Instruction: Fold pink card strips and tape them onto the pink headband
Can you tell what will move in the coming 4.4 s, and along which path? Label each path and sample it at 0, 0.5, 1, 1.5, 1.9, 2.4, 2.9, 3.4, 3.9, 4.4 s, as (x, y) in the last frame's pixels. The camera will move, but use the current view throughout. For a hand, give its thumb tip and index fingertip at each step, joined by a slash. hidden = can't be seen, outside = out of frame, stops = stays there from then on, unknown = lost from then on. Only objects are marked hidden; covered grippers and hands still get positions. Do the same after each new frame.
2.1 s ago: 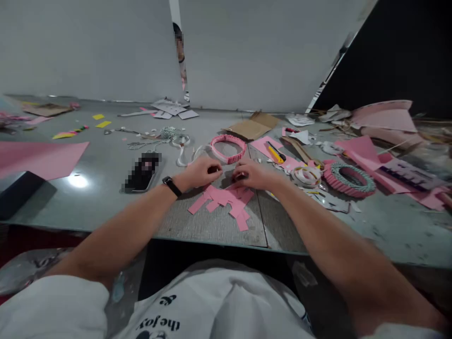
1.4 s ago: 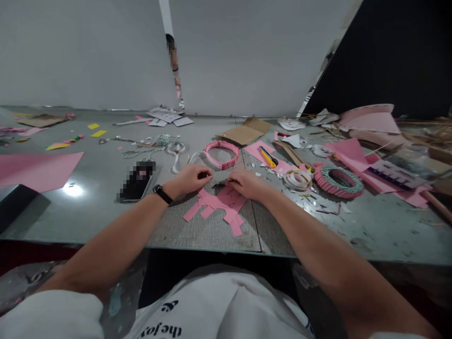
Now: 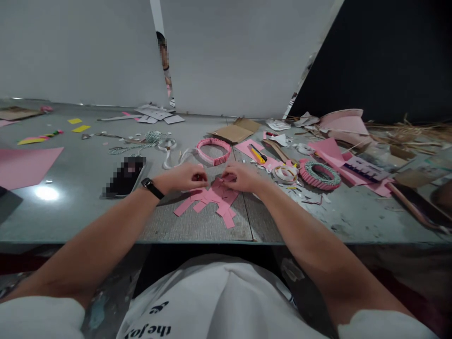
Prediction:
bunch of pink card strips: (212, 197) (216, 193) (215, 190) (216, 193) (217, 194) (216, 194) (217, 197) (218, 194) stops
left hand: (207, 186)/(204, 186) (209, 190)/(202, 190) (204, 198)/(200, 187) (206, 184)/(205, 186) (202, 201)/(204, 191) (199, 195)/(201, 187) (203, 192)/(203, 188) (198, 194)/(200, 188) (194, 194)/(200, 184) (205, 189)/(205, 187)
right hand: (223, 184)/(224, 183) (221, 187)/(213, 174) (226, 184)/(225, 180) (219, 186)/(210, 178) (228, 206)/(213, 188) (227, 198)/(220, 187) (217, 209)/(208, 191) (222, 204)/(212, 182) (227, 192)/(220, 174) (218, 180)/(221, 177)

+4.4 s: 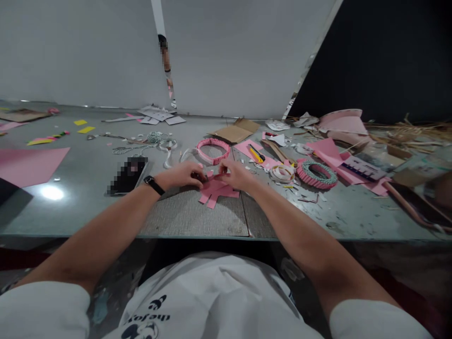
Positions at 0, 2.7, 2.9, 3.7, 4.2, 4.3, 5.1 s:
bunch of pink card strips: (218, 188) (215, 184) (215, 184) (213, 183) (210, 174) stops
left hand: (204, 187)/(204, 184) (207, 190)/(209, 188) (210, 193)/(208, 186) (209, 186)/(210, 185) (204, 180)/(201, 182) stops

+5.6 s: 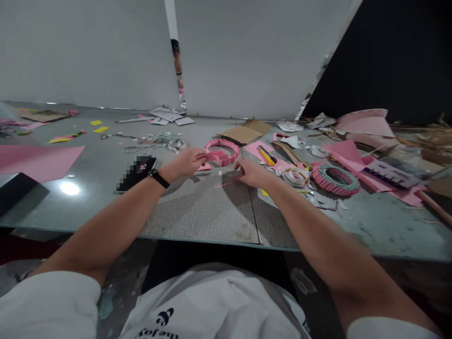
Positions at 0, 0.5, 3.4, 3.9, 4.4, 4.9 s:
bunch of pink card strips: (207, 155) (221, 171) (222, 179) stops
left hand: (207, 159)/(208, 163) (216, 175)/(217, 179) (215, 179)/(216, 183) (214, 176)/(214, 179) (200, 171)/(197, 174) (198, 172)/(199, 170)
right hand: (232, 180)/(234, 172) (227, 168)/(226, 163) (231, 178)/(224, 179) (231, 179)/(223, 178) (228, 179)/(225, 181) (228, 179)/(226, 181)

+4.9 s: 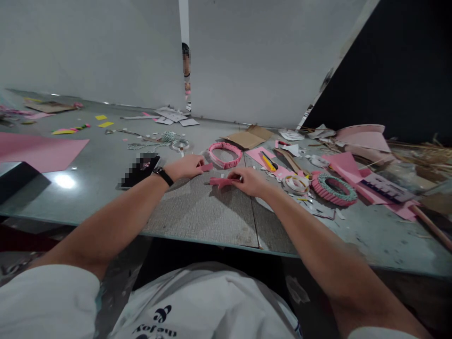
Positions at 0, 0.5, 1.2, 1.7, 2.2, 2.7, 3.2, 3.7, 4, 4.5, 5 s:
bunch of pink card strips: (222, 182) (223, 182) (224, 175) (226, 172) (226, 178) (226, 171) (225, 168) (225, 170) (225, 171) (224, 174) (224, 180)
single pink card strip: (206, 168) (220, 173) hidden hidden hidden hidden hidden hidden hidden hidden hidden
left hand: (201, 173)/(202, 171) (214, 175)/(213, 178) (229, 171)/(227, 177) (218, 184)/(227, 181) (214, 184)/(221, 186) (221, 179)/(222, 182) (230, 178)/(222, 182) (228, 177)/(228, 182) (228, 178)/(230, 182) (224, 179)/(225, 183) (217, 180)/(213, 184)
right hand: (230, 182)/(228, 184) (233, 183)/(228, 184) (230, 177)/(224, 170) (230, 176)/(227, 173) (229, 183)/(227, 180) (228, 175)/(227, 170) (231, 166)/(223, 158) (225, 168)/(223, 164) (226, 167)/(228, 169) (226, 175)/(224, 176) (232, 182)/(230, 183)

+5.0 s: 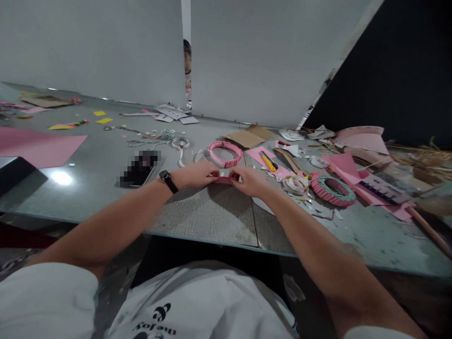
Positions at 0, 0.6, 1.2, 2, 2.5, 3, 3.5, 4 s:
white tape roll with yellow core: (297, 185) (297, 185) (297, 185) (297, 185) (288, 171) (280, 156) (270, 141) (238, 152)
left hand: (217, 179)/(213, 183) (217, 182)/(215, 185) (219, 186)/(218, 186) (220, 188)/(213, 187) (225, 189)/(220, 185) (225, 180)/(228, 167) (225, 173)/(228, 159) (230, 175)/(230, 166)

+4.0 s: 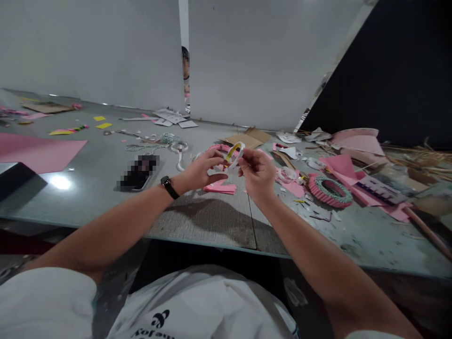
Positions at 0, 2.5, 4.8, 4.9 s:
white tape roll with yellow core: (234, 155) (213, 175) (206, 165) (208, 164)
left hand: (228, 178)/(227, 169) (211, 190)/(218, 175) (214, 178)/(215, 171) unknown
right hand: (238, 156)/(240, 152) (224, 183)/(216, 184) (269, 194)/(271, 186) (273, 187)/(272, 182)

